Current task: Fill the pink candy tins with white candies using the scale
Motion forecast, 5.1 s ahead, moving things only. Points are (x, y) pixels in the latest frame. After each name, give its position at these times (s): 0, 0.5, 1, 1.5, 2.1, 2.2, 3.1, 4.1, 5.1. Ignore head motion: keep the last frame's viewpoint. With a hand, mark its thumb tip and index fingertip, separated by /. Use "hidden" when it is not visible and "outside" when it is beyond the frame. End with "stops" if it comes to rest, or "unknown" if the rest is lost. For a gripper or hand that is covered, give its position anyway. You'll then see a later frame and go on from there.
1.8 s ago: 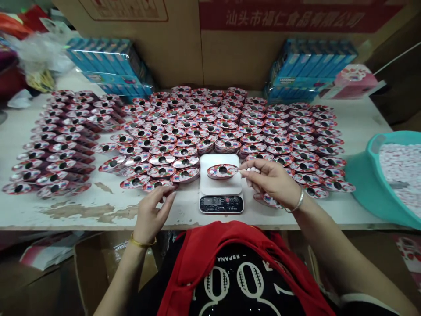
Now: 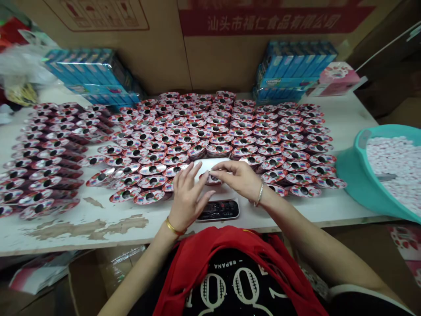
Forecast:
pink oval candy tin: (213, 178) (213, 178) (213, 178) (213, 178) (196, 171) (116, 151) (62, 127) hidden hidden
handful of white candies: (241, 174) (235, 174) (219, 178) (276, 170) (278, 177) (274, 177) (253, 176) (247, 196) (222, 169)
left hand: (211, 191)/(211, 173) (171, 189)/(171, 178) (174, 190)/(175, 180) (201, 183)/(203, 171) (193, 179)/(196, 163) (120, 159)/(114, 139) (78, 138)/(81, 137) (210, 185)/(213, 162) (173, 197)/(175, 187)
right hand: (213, 172)/(211, 175) (232, 169)/(232, 172) (215, 170)/(211, 169) (276, 161)/(272, 155) (276, 169)/(273, 163) (276, 167)/(273, 162) (248, 172)/(243, 168) (240, 196)/(237, 196) (219, 167)/(212, 166)

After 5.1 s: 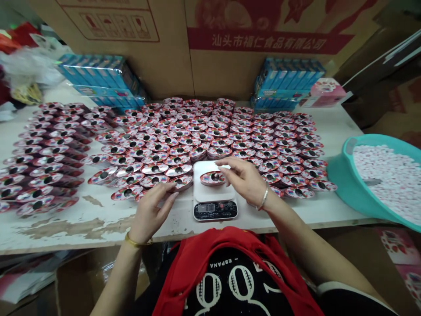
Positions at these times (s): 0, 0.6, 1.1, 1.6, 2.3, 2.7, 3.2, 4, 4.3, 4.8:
left hand: (176, 195)/(178, 186) (187, 196)/(191, 185) (172, 196)/(174, 187) (176, 196)/(179, 189) (184, 207)/(188, 199) (183, 204)/(187, 197) stops
right hand: (221, 166)/(214, 166) (214, 186)/(216, 166) (352, 155)/(350, 155) (389, 141)/(386, 161) (218, 174)/(215, 177) (218, 171)/(214, 176) (235, 170)/(234, 170) (214, 171)/(207, 172) (232, 167)/(223, 165) (228, 188)/(216, 179)

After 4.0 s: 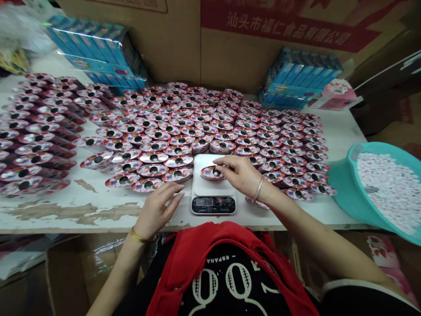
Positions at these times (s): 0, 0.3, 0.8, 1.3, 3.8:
pink oval candy tin: (214, 173) (214, 173) (214, 173) (214, 173) outside
left hand: (181, 195)/(185, 188) (179, 195)/(184, 188) (180, 195)/(184, 188) (181, 195)/(185, 187) (12, 203)/(15, 202)
right hand: (217, 166)/(210, 166) (237, 162)/(227, 160) (230, 184)/(218, 173) (219, 161)/(209, 158) unknown

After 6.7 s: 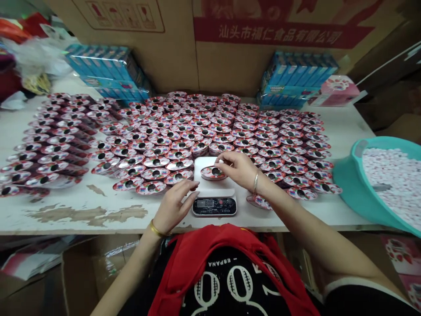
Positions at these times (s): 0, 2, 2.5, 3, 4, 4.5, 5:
left hand: (197, 193)/(201, 184) (171, 210)/(173, 206) stops

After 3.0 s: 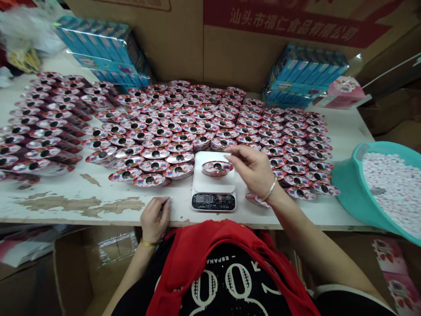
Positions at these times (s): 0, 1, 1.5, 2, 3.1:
right hand: (228, 156)/(224, 154) (217, 159)/(210, 156) unknown

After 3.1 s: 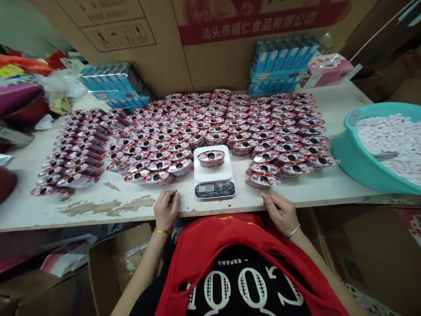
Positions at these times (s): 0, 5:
left hand: (178, 194)/(178, 191) (115, 223)/(125, 215)

